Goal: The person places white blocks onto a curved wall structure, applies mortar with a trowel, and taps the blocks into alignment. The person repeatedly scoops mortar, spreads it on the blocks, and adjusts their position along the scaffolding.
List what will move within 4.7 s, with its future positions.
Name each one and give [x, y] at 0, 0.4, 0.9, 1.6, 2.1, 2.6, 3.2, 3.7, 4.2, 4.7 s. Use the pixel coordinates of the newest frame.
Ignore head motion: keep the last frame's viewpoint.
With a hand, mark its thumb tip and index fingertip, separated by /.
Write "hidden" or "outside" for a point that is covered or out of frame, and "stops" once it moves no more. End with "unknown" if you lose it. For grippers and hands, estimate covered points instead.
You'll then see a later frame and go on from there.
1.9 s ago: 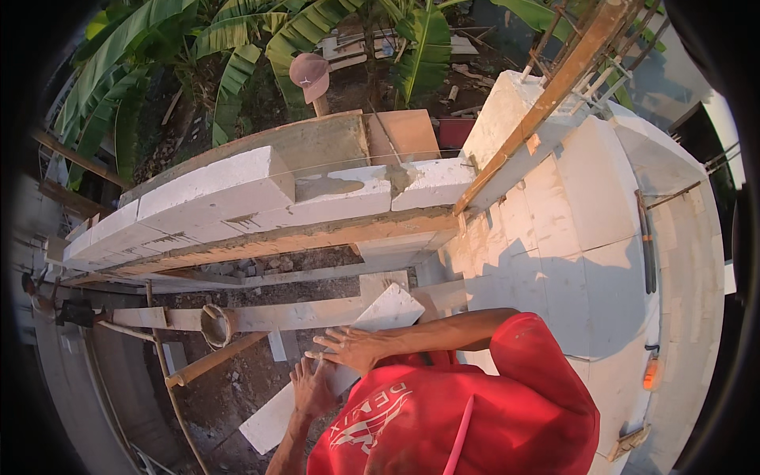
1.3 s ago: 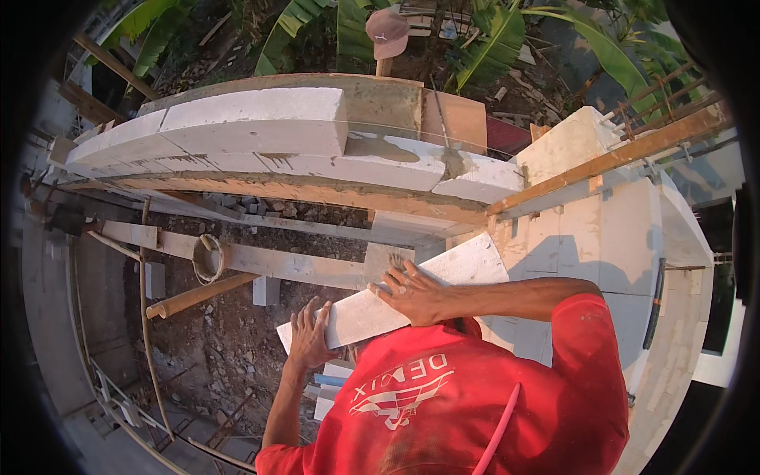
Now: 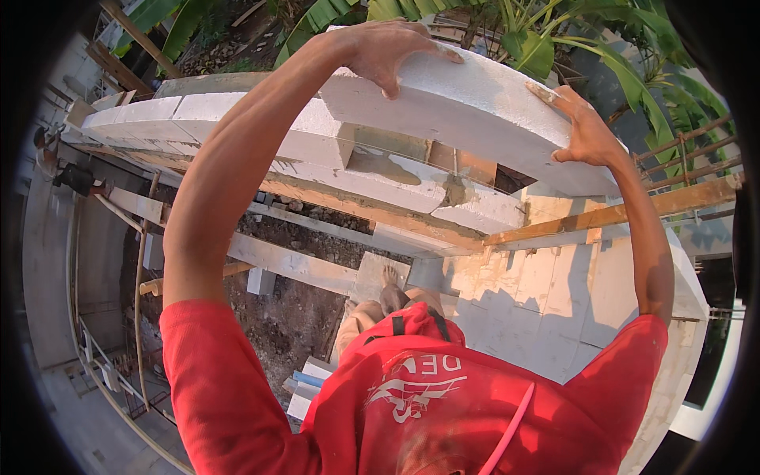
white concrete block: [469, 113] [476, 133] [476, 156] [467, 170] [469, 166] [462, 168] [482, 171] [478, 176] [456, 163] [436, 161]
left hand: [382, 94]/[453, 61] [394, 110]/[452, 82] [384, 132]/[439, 106] [378, 155]/[426, 134] [375, 160]/[423, 135] [377, 158]/[413, 137] [399, 161]/[417, 132] [406, 121]/[394, 117] [364, 88]/[355, 81] [323, 154]/[347, 109]
right hand: [555, 165]/[541, 96] [551, 176]/[539, 113] [521, 186]/[505, 136] [499, 203]/[485, 160] [500, 152]/[508, 125] [535, 142]/[550, 120] [513, 163]/[528, 149] [596, 201]/[601, 188] [573, 198]/[575, 188] [531, 170]/[531, 163]

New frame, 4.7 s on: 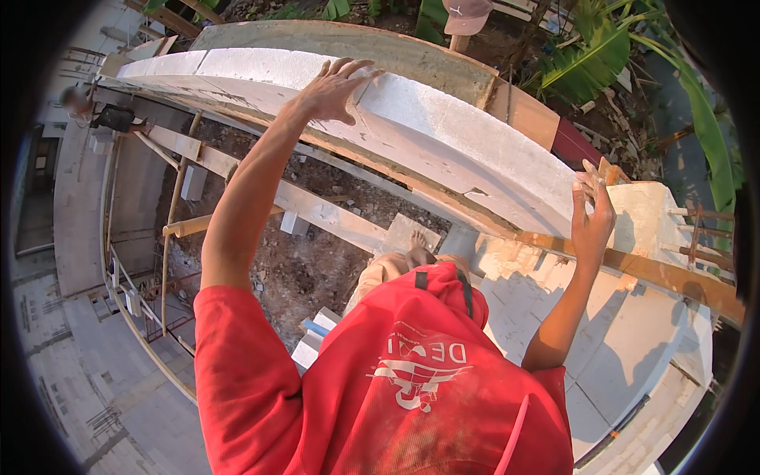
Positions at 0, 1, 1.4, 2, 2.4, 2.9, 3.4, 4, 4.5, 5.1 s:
white concrete block: [469, 145] [485, 150] [486, 152] [481, 148] [480, 143] [514, 109] [525, 122] [341, 247] [372, 237] [378, 241]
left hand: [347, 118]/[377, 71] [407, 126]/[416, 79] [400, 124]/[441, 87] [393, 128]/[439, 86] [398, 123]/[447, 85] [402, 72]/[459, 20] [186, 114]/outside [300, 265]/[315, 223] [350, 243]/[363, 221] [363, 240]/[370, 224]
right hand: [578, 184]/[581, 174] [523, 190]/[539, 144] [523, 197]/[528, 139] [531, 199]/[536, 145] [538, 199]/[546, 145] [584, 161]/[588, 112] unknown

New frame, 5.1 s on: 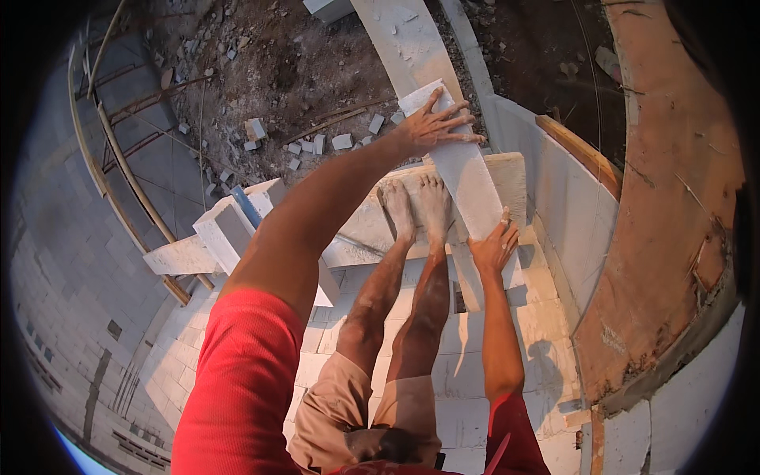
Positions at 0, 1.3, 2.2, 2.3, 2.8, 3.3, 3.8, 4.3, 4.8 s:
white concrete block: [457, 165] [476, 213] stops
left hand: [439, 142]/[483, 142] [231, 259]/[226, 233] outside outside outside outside outside unknown
right hand: [473, 236]/[510, 209] [558, 284]/[583, 263] [550, 281]/[545, 272] [543, 290]/[538, 282] [527, 325]/[522, 314] [561, 212]/[553, 215] unknown

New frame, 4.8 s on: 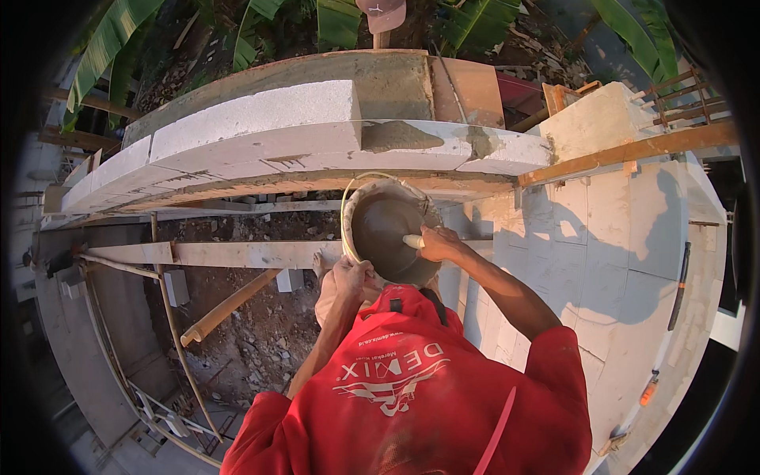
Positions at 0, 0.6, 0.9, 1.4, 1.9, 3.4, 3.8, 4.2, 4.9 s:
mortar bucket with yellow handle: [389, 233] [419, 220] [422, 215] [405, 220] [405, 229] [430, 219] [423, 228] [417, 232] [423, 225]
wooden-handled trowel: [411, 241] [452, 229] [476, 197] [500, 152] [548, 176] [480, 218] [547, 170] [522, 167] [456, 228]
left hand: [368, 266]/[367, 258] [386, 250]/[386, 248] [389, 244]/[389, 241] [376, 251]/[375, 248] [371, 260]/[367, 254] [391, 243]/[388, 237] [382, 251]/[378, 243] [375, 253]/[372, 247] [389, 250]/[386, 245]
right hand: [416, 256]/[423, 238] [469, 244]/[470, 229] [503, 214]/[500, 206] [508, 171]/[510, 149] [541, 198]/[545, 178] [471, 247]/[477, 235] [529, 174]/[516, 168] [508, 172]/[492, 166] [451, 249]/[449, 234]

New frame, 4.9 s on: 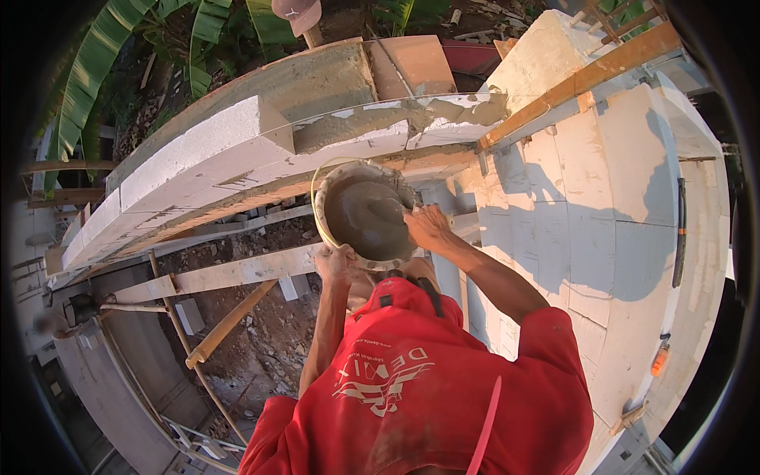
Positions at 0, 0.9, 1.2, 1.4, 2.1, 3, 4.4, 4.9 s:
mortar bucket with yellow handle: [367, 215] [354, 221] [343, 227] [337, 230] [324, 231] [302, 249] [360, 251] [375, 247]
wooden-handled trowel: [398, 211] [438, 118] [397, 124] [393, 147] [353, 225] [312, 171] [407, 232] [407, 256]
left hand: [347, 245]/[343, 241] [338, 253]/[334, 251] [330, 260]/[327, 259] [326, 263]/[323, 262] [313, 267]/[309, 265] [294, 285]/[289, 278] [356, 281]/[354, 278] [349, 271]/[349, 265]
right hand: [410, 232]/[407, 217] [454, 132]/[449, 114] [407, 134]/[403, 119] [412, 168]/[410, 149] [380, 239]/[375, 241] [285, 190]/[307, 179] [431, 251]/[433, 234] [420, 279]/[426, 272]

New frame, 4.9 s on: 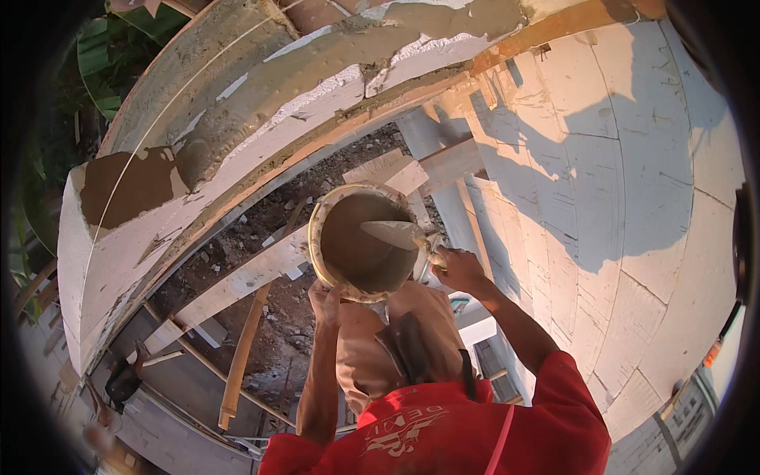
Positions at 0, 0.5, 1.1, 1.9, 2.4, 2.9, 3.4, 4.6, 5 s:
white concrete block: [405, 180] [405, 180] [405, 180] [405, 180] [422, 176] [388, 183] [370, 212] [380, 199] [354, 203]
mortar bucket with yellow handle: [365, 241] [429, 226] [464, 185] [452, 179] stops
wooden-handled trowel: [410, 240] [444, 254] [471, 220] [463, 198] [454, 196] [444, 194] [454, 191] [394, 225] [366, 237]
left hand: [342, 284]/[340, 276] [401, 245]/[401, 235] [443, 197]/[444, 194] [427, 208]/[416, 195] [396, 201]/[389, 168] [367, 215]/[351, 179] [342, 252]/[326, 218] [339, 230]/[337, 189] [318, 241]/[319, 199]
right hand: [435, 269]/[440, 254] [447, 281]/[454, 276] [465, 241]/[470, 243] [462, 218]/[467, 215] [454, 199]/[458, 196] [448, 207]/[450, 204] [454, 201]/[458, 197] [431, 248]/[433, 236] [400, 257]/[398, 239]

